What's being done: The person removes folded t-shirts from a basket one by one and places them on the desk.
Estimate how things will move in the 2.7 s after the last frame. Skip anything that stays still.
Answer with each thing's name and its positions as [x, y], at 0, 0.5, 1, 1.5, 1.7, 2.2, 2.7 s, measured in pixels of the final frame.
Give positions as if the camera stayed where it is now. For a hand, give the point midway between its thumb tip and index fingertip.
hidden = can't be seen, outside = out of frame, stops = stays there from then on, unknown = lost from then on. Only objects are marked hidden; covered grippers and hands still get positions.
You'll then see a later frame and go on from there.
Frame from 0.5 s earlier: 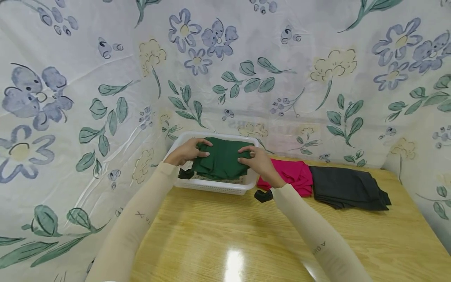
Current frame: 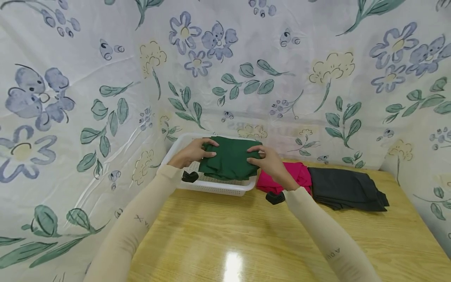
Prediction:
folded green t-shirt: [230, 158] [245, 159] [259, 164] [273, 170] [278, 173] [292, 184] [306, 197]
left hand: [206, 149] [219, 151] [232, 155] [245, 161] [249, 165] [263, 175] [277, 187]
right hand: [236, 155] [250, 157] [265, 162] [280, 169] [284, 173] [298, 184] [312, 198]

